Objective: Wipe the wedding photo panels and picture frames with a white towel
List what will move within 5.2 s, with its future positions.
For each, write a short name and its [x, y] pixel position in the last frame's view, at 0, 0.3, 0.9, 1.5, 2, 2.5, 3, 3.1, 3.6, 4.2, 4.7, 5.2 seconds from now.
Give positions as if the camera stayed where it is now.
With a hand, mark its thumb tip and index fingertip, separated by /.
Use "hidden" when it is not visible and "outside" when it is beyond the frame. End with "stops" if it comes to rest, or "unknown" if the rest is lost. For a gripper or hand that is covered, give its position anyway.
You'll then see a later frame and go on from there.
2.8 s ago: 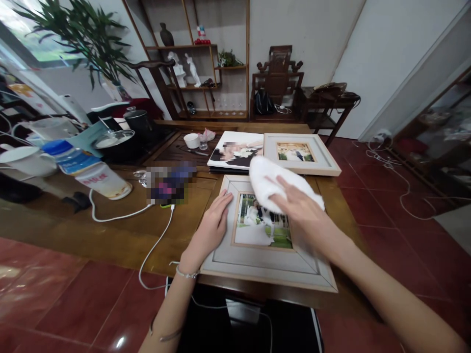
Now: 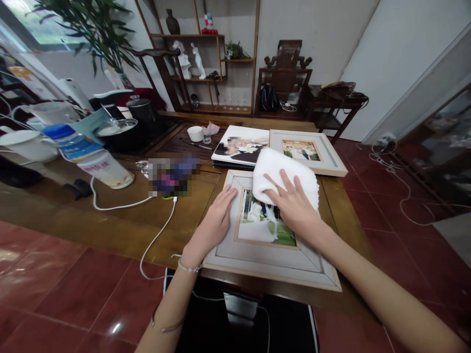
white towel: [284, 182] [265, 220] [280, 177] [321, 188] [301, 231] [297, 194] [283, 213] [287, 193] [294, 188] [281, 189] [280, 189] [259, 219]
left hand: [230, 204]/[240, 190] [229, 201]/[236, 186] [230, 202]/[237, 188] [229, 204]/[235, 186] [229, 204]/[236, 187] [228, 205]/[238, 190] [229, 204]/[239, 191] [229, 204]/[240, 190] [228, 205]/[239, 191] [228, 206]/[240, 190] [234, 193]/[245, 182] [235, 190]/[242, 176]
right hand: [288, 203]/[262, 193] [266, 253]/[246, 252] [284, 198]/[258, 191] [317, 203]/[295, 196] [308, 260]/[275, 253] [295, 219]/[272, 209] [297, 238]/[266, 234] [295, 218]/[268, 213] [292, 210]/[271, 201] [289, 211]/[265, 206] [289, 210]/[261, 205] [278, 245]/[252, 247]

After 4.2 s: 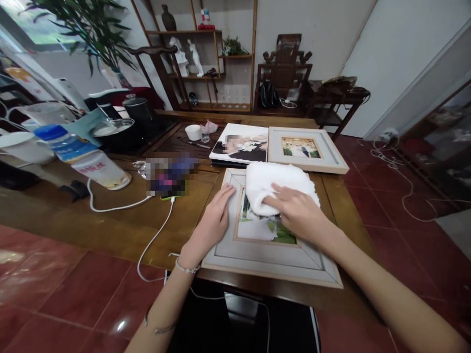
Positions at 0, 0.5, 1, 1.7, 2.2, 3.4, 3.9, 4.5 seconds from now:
white towel: [280, 188] [279, 188] [258, 219] [253, 225] [272, 193] [265, 203] [284, 177] [294, 168]
left hand: [227, 206]/[239, 189] [232, 192]/[244, 181] [234, 189]/[241, 175] [229, 188]/[238, 175] [227, 186]/[239, 175] [229, 189]/[242, 179] [225, 189]/[241, 178] [224, 189]/[239, 179]
right hand: [289, 211]/[264, 205] [289, 209]/[261, 205] [277, 245]/[250, 248] [260, 248]/[250, 256] [277, 215]/[259, 214] [267, 224]/[254, 226] [291, 198]/[267, 186] [307, 188]/[283, 179]

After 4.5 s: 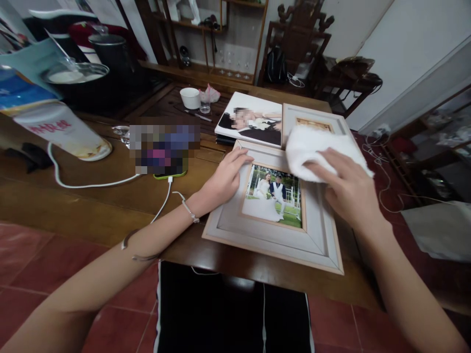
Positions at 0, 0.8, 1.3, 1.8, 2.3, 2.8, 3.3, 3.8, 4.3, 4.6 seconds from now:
white towel: [324, 155] [288, 185] [294, 185] [359, 125] [317, 183] [295, 171] [296, 241] [307, 165] [312, 172] [315, 235]
right hand: [335, 180]/[308, 167] [294, 217]/[270, 206] [299, 219]/[272, 209] [349, 169]/[337, 163] [308, 209]/[285, 202] [302, 198]/[278, 190] [314, 269]/[282, 269] [314, 189]/[291, 182] [312, 198]/[284, 190] [337, 264]/[288, 257]

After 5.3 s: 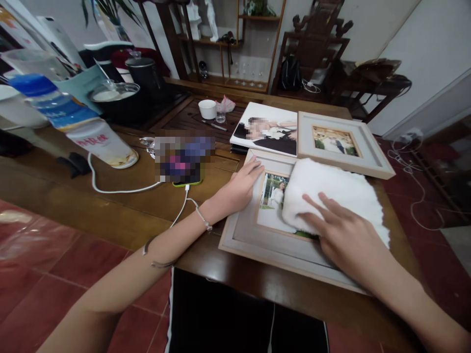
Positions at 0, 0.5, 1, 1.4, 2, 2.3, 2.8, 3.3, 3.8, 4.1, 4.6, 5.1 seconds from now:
white towel: [333, 199] [309, 188] [306, 194] [292, 226] [304, 209] [315, 202] [335, 181] [323, 220] [333, 209] [320, 252] [333, 172] [315, 240]
right hand: [331, 228]/[301, 217] [321, 216]/[294, 209] [316, 221]/[293, 220] [316, 250]/[290, 259] [317, 243]/[288, 241] [340, 226]/[320, 229] [333, 207]/[307, 196] [334, 248]/[296, 239] [340, 233]/[302, 222] [359, 291]/[303, 277] [333, 199]/[308, 188] [349, 277]/[299, 263]

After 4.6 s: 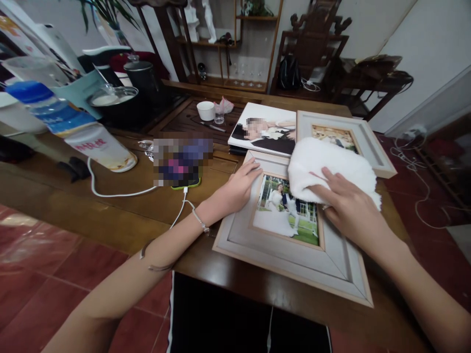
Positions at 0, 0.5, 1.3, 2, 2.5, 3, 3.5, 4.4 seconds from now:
white towel: [332, 173] [314, 242] [307, 219] [309, 232] [308, 190] [299, 238] [304, 200] [306, 191]
right hand: [332, 200]/[306, 189] [349, 280]/[297, 266] [331, 252]/[292, 241] [322, 276]/[288, 266] [319, 221]/[293, 210] [324, 272]/[290, 264] [306, 230]/[286, 221] [311, 221]/[291, 213]

